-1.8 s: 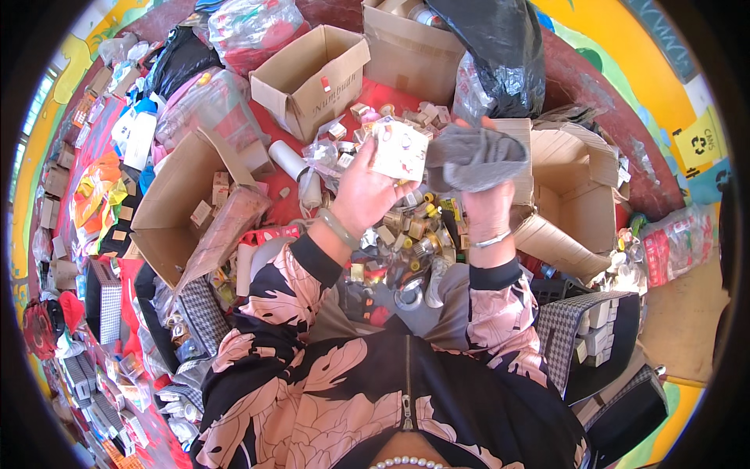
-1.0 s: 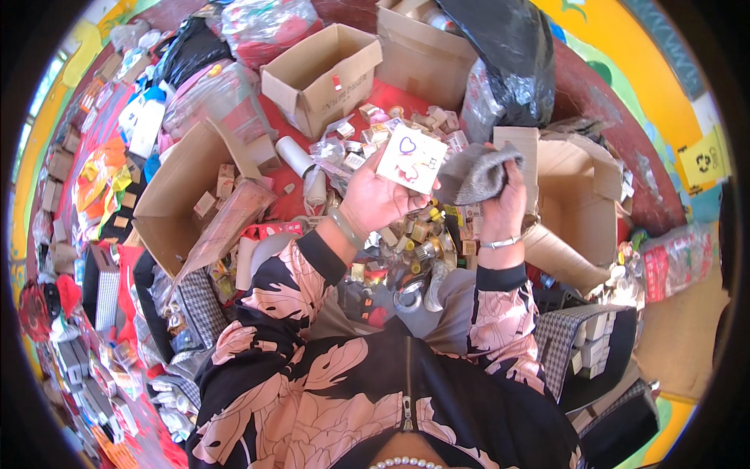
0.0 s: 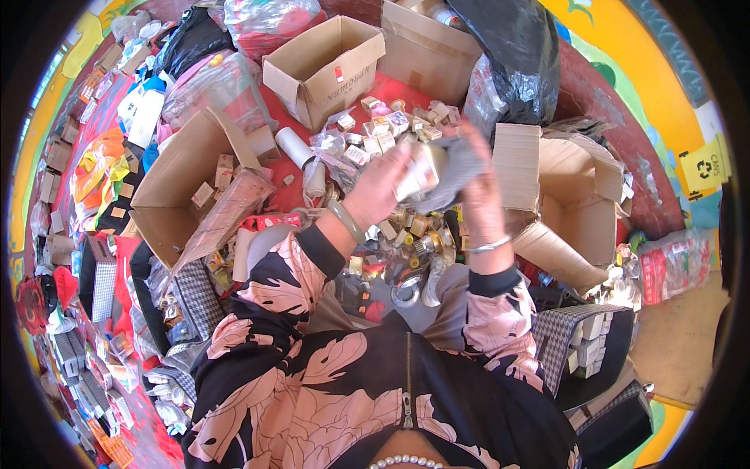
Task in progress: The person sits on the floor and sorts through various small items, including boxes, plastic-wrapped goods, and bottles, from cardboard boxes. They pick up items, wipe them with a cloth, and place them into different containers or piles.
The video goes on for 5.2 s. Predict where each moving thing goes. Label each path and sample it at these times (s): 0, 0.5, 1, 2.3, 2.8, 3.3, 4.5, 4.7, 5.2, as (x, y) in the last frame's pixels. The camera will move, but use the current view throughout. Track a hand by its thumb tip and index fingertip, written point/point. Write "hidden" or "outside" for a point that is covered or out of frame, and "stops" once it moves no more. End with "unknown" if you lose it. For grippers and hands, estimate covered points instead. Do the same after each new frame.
small white box with heart print: (418, 171) (425, 197) (423, 175) (296, 113) (185, 194) (192, 207) stops
gray cloth: (455, 171) (450, 186) (453, 187) (416, 192) (428, 205) (454, 251) (441, 258) (443, 257) (435, 258)
white cylindrical roll: (243, 254) (243, 254) (243, 254) (243, 254) (243, 254) (241, 255) (282, 226) (288, 235) (269, 243)
left hand: (405, 151)/(426, 156) (420, 170)/(440, 170) (427, 204)/(430, 148) (258, 128)/(279, 106) (153, 217)/(168, 202) (227, 274)/(223, 271) (295, 227)/(280, 241) (294, 238)/(282, 242) (255, 254)/(267, 245)
right hand: (470, 169)/(464, 131) (460, 160)/(452, 145) (462, 161)/(435, 148) (431, 166)/(426, 162) (438, 176)/(431, 176) (466, 230)/(460, 221) (449, 238)/(448, 228) (449, 238)/(448, 226) (443, 238)/(440, 228)

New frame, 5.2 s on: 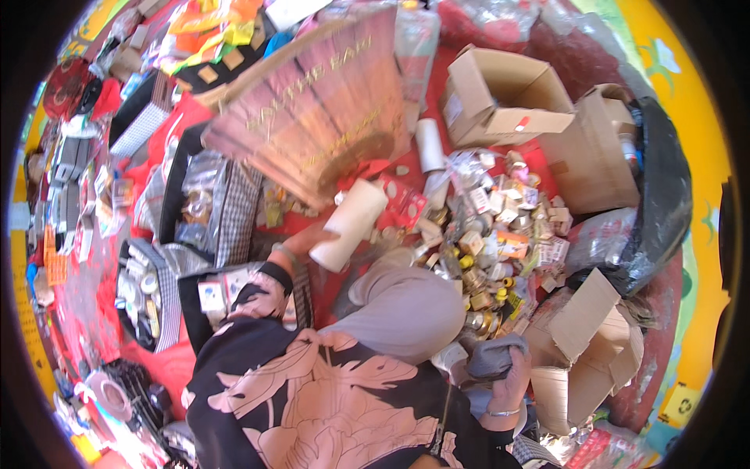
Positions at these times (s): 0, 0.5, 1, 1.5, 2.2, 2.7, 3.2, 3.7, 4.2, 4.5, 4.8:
white cylindrical roll: (349, 224) (457, 178) (472, 87) (418, 17) hidden hidden hidden hidden hidden hidden hidden
red and clear plastic packet: (404, 202) (404, 202) (404, 202) (404, 202) (404, 202) (404, 202) (404, 202) (405, 200) (489, 199) (494, 212) (494, 212)
left hand: (338, 235)/(350, 228) (455, 207)/(458, 177) (486, 108)/(469, 88) (433, 220)/(435, 215) (301, 185)/(298, 177) (340, 175)/(323, 167) (325, 158)/(311, 157) (384, 187)/(379, 191) (471, 208)/(468, 198) (371, 201)/(367, 200) (331, 219)/(329, 224)
right hand: (513, 349)/(515, 336) (512, 347)/(515, 333) (516, 344)/(515, 334) (513, 349)/(511, 335) (515, 346)/(506, 329) (508, 346)/(509, 329) (504, 337)/(501, 326) (502, 345)/(502, 332) (501, 350)/(500, 338) stops

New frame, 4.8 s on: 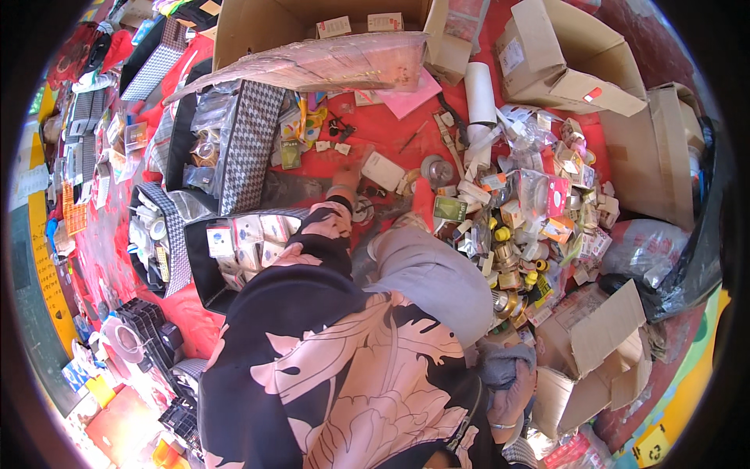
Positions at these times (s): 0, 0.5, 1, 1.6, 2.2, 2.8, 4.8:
flat white plastic case: (382, 171) (441, 122) stops
small yellow-capped bottle: (345, 193) (345, 193) (341, 200) (339, 205) (404, 185) (490, 180) (504, 191)
round metal strainer: (437, 170) (437, 170) (437, 170) (437, 170) (437, 170) (465, 152) (441, 153)
left hand: (351, 163)/(348, 167) (443, 139)/(436, 130) (377, 165)/(375, 160) (346, 211)/(328, 194) (398, 183)/(396, 177) (485, 194)/(487, 168) (402, 190)/(399, 186)

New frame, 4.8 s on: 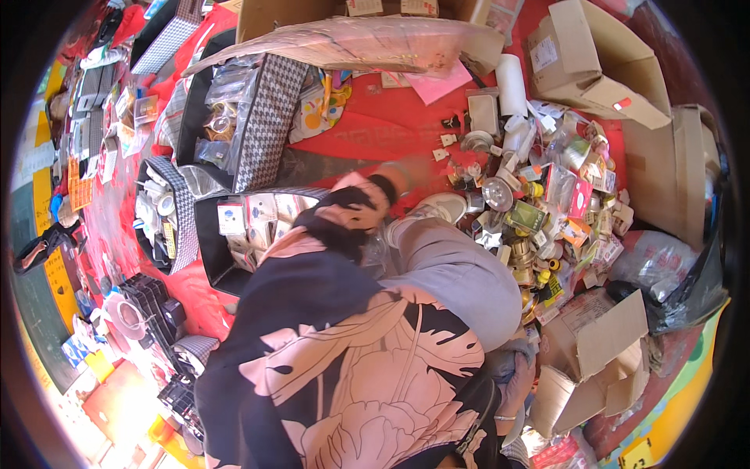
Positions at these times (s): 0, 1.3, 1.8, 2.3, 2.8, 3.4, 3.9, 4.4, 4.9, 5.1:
gray cloth: (512, 361) (512, 363) (512, 341) (511, 357) (507, 359) (541, 367) (390, 258) (385, 248) stops
large cardboard box with pink printed side: (357, 29) outside outside (332, 110) (369, 87) (376, 141) stops
small cube box with pink picture: hidden hidden hidden hidden hidden (357, 160) (357, 160) (357, 160) (378, 175) (387, 174)
left hand: (429, 178)/(426, 173) (224, 21)/(213, 30) outside (211, 36)/(231, 11) (342, 150)/(333, 124) (347, 245)/(370, 243) (335, 289)/(341, 288) (349, 132)/(344, 125) (352, 171)/(357, 162) (359, 171)/(364, 161)
right hand: (520, 354)/(524, 338) (529, 361)/(539, 344) (533, 341)/(540, 325) (532, 352)/(539, 337) (528, 356)/(536, 340) (551, 361)/(577, 338) (400, 245)/(398, 237) (397, 240)/(396, 235) stops

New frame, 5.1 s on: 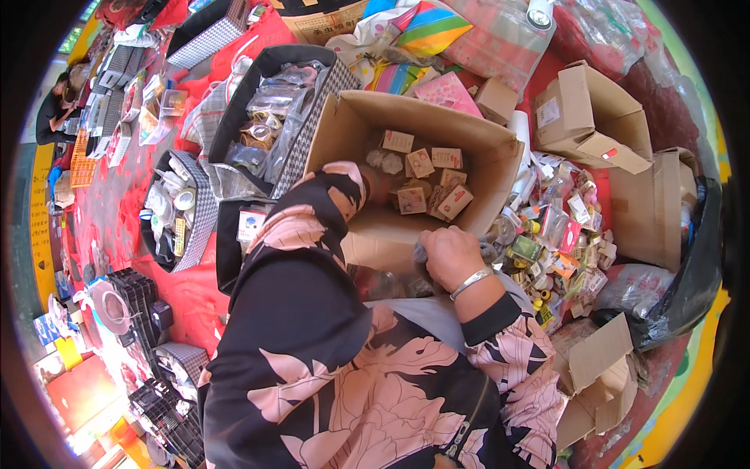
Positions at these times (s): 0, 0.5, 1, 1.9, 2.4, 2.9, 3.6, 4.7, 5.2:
small cream printed box: (420, 163) (420, 163) (420, 163) (420, 163) (422, 155) (420, 140) stops
left hand: (385, 198)/(388, 191) (402, 154)/(415, 135) (382, 145)/(384, 125) (402, 156)/(403, 137) (422, 160)/(417, 137) (423, 142)/(407, 123) (429, 164)/(438, 144) (451, 181)/(458, 172) (447, 180)/(455, 166)

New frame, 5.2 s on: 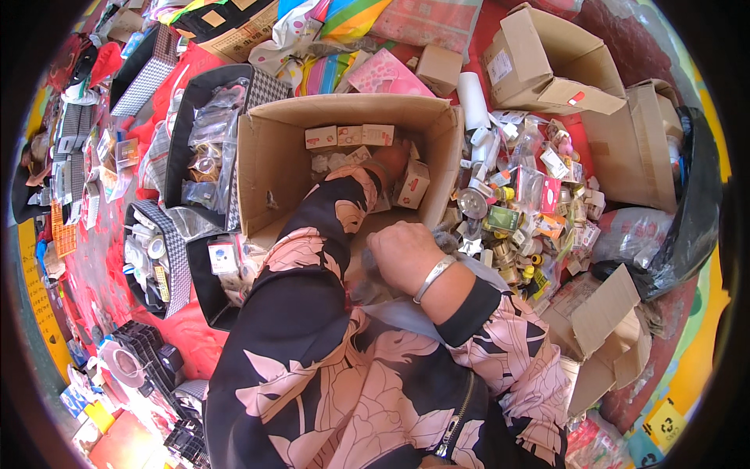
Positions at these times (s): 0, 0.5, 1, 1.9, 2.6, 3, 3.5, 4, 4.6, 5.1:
small cube box with pink picture: (366, 199) (366, 199) (366, 199) (366, 199) (366, 199) (366, 199) (366, 199) (366, 199) (365, 192) (329, 138)
small cream cube box: hidden hidden hidden (361, 160) (365, 160) (373, 161) (381, 154) (378, 156) stops
left hand: (401, 164)/(406, 147) (401, 158)/(404, 137) (416, 142)/(398, 122) (392, 135)/(390, 128) (366, 165)/(347, 148) (367, 159)/(359, 153) (380, 150)/(381, 150) (379, 164)/(369, 155) (375, 204)/(372, 183) (339, 137)/(340, 134)

